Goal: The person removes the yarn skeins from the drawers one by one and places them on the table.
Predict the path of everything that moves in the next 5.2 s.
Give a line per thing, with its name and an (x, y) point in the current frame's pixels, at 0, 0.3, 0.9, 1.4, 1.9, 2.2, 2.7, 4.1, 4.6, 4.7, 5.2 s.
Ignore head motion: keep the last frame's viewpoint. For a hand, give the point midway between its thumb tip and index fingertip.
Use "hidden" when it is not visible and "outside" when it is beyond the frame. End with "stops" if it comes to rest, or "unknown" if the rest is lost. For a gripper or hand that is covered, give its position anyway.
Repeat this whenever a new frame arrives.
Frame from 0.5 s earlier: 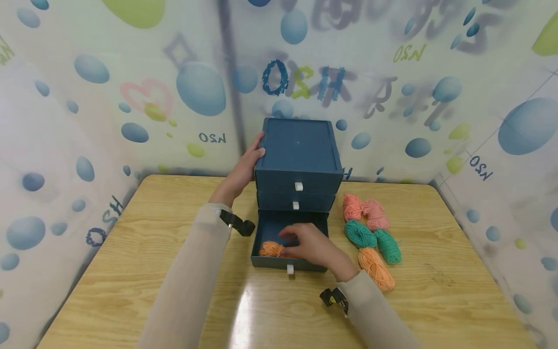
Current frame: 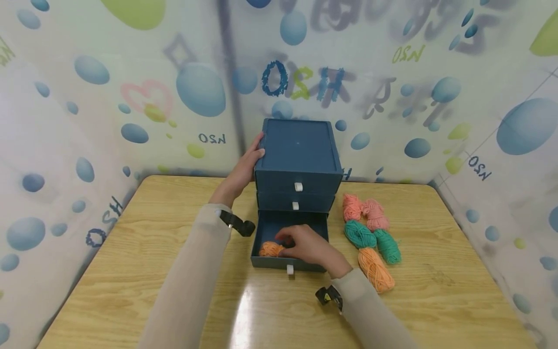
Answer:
slim orange yarn skein tied in the middle: (279, 250) (279, 250) (279, 250) (282, 245) (288, 240) (297, 238) (327, 232) (402, 263) (409, 275) (409, 275) (401, 272)
right hand: (272, 248) (271, 250) (272, 250) (275, 245) (283, 240) (291, 238) (321, 233) (397, 262) (405, 277) (405, 277) (396, 273)

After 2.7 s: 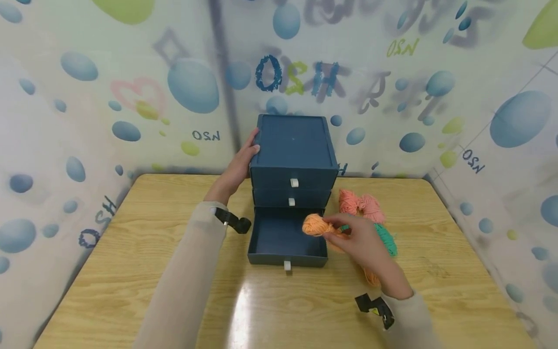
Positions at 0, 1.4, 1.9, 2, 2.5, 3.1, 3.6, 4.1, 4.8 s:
slim orange yarn skein tied in the middle: (323, 228) (398, 257) (406, 268) (406, 268) (398, 266) (403, 272) stops
right hand: (317, 228) (393, 256) (401, 270) (401, 271) (392, 267) (391, 263) (341, 275) (305, 279) (280, 275)

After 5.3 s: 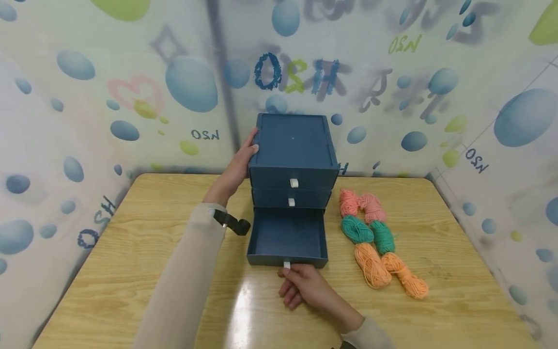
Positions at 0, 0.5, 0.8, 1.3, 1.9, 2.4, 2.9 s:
blue drawer with white pull tab: (288, 238) (290, 234) (290, 232) (291, 229) (291, 222) (290, 217) (289, 213)
right hand: (275, 274) (279, 269) (280, 267) (286, 262) (285, 248) (286, 236) (286, 228)

